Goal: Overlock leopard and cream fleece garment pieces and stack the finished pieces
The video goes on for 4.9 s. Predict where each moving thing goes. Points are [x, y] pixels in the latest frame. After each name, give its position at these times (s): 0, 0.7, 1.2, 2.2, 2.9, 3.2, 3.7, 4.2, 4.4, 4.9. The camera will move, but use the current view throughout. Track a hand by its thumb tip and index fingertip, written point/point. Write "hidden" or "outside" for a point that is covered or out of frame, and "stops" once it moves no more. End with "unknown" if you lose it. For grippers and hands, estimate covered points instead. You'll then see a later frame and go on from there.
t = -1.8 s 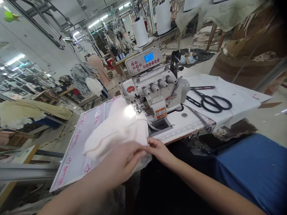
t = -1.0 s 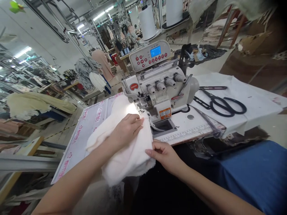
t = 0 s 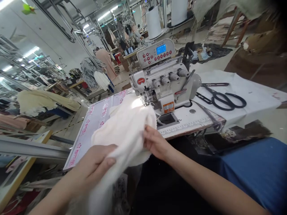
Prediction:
cream and leopard fleece garment piece: [126, 131] [128, 124] [129, 129] [140, 134] [138, 128] [136, 125] [131, 123] [131, 123] [133, 126] [135, 125]
left hand: [113, 156]/[120, 153] [141, 149]/[142, 150] [146, 137]/[147, 141] [142, 110]/[144, 109] [139, 102]/[138, 106] [138, 98]/[139, 100] [116, 141]/[118, 143] [127, 129]/[128, 128] [124, 132]/[124, 130] [135, 129]/[137, 127]
right hand: [142, 133]/[140, 129] [139, 172]/[138, 172] [148, 161]/[144, 153] [158, 138]/[155, 146] [152, 122]/[163, 129] [150, 120]/[158, 126] [147, 144]/[147, 149] [150, 152]/[153, 160] [151, 155]/[150, 156] [154, 163]/[152, 161]

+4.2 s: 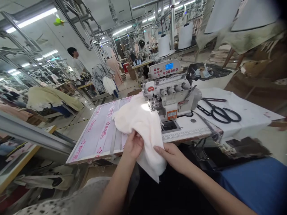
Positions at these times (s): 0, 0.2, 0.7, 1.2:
cream and leopard fleece garment piece: [140, 122] [141, 126] [142, 125] [135, 135]
left hand: [134, 128]/[136, 127] [131, 131]/[131, 129] [141, 129]/[143, 128] [102, 151]/[97, 147]
right hand: [155, 147]/[156, 156] [155, 151]/[154, 154] [157, 160]/[155, 160] [159, 173]/[167, 176]

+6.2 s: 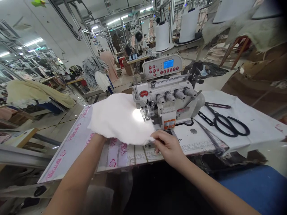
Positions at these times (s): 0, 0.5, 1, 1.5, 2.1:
cream and leopard fleece garment piece: [121, 119] [120, 117] [117, 118] [115, 114] [107, 117]
right hand: [154, 140]/[152, 143] [152, 131]/[149, 130] [154, 134]/[150, 135] [155, 133]/[151, 129] [164, 146]/[161, 144]

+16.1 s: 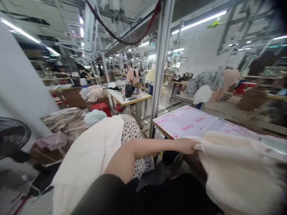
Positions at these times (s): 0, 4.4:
cream and leopard fleece garment piece: [240, 170] [90, 148]
left hand: [195, 150]/[202, 150] [74, 165]/[78, 162]

